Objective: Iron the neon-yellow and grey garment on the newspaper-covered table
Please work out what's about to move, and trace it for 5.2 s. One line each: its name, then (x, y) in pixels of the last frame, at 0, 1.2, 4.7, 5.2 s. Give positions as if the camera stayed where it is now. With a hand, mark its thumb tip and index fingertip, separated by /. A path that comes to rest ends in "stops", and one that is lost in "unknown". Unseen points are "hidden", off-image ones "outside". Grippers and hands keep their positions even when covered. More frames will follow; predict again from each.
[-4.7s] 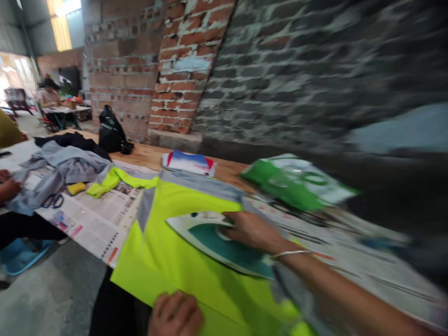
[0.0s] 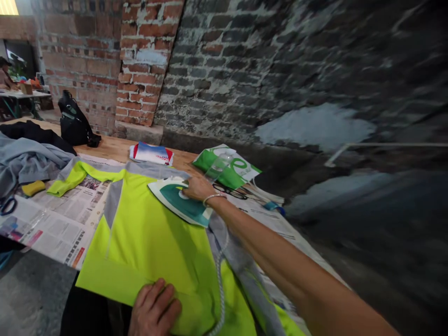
white and teal iron: (180, 200) (176, 192) (162, 237) (166, 186)
right hand: (184, 191)/(184, 187) (182, 185)/(184, 180) (170, 227)/(168, 221) (172, 177)/(173, 173)

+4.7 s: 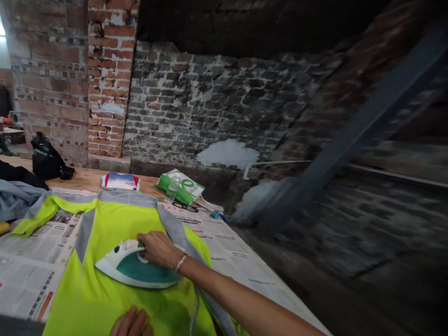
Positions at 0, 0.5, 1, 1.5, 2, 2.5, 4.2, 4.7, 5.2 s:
white and teal iron: (137, 264) (139, 213) (150, 240) (140, 263) (139, 217) (137, 275) hidden hidden (151, 251)
right hand: (142, 252)/(141, 247) (142, 204)/(143, 201) (152, 228)/(153, 224) (145, 248)/(145, 244) (140, 209)/(143, 205) (141, 262)/(141, 259) unknown

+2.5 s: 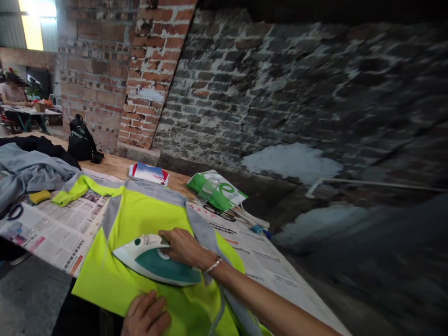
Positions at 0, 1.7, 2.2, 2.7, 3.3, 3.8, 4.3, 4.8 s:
white and teal iron: (157, 259) hidden hidden (173, 242) (172, 233) (160, 243) (170, 211) (165, 265)

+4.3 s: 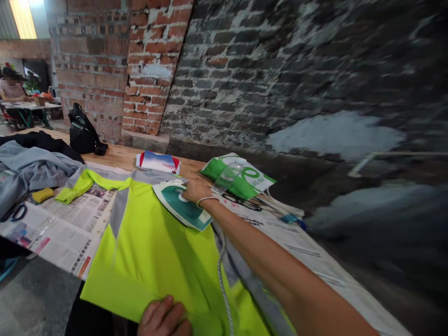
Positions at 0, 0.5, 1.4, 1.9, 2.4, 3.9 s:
white and teal iron: (182, 203) (179, 266) (177, 212) (186, 266) (185, 204) (179, 215)
right hand: (186, 195)/(186, 190) (188, 254)/(185, 249) (181, 203)/(181, 199) (198, 252)/(190, 248) (193, 193)/(194, 190) (183, 206)/(183, 202)

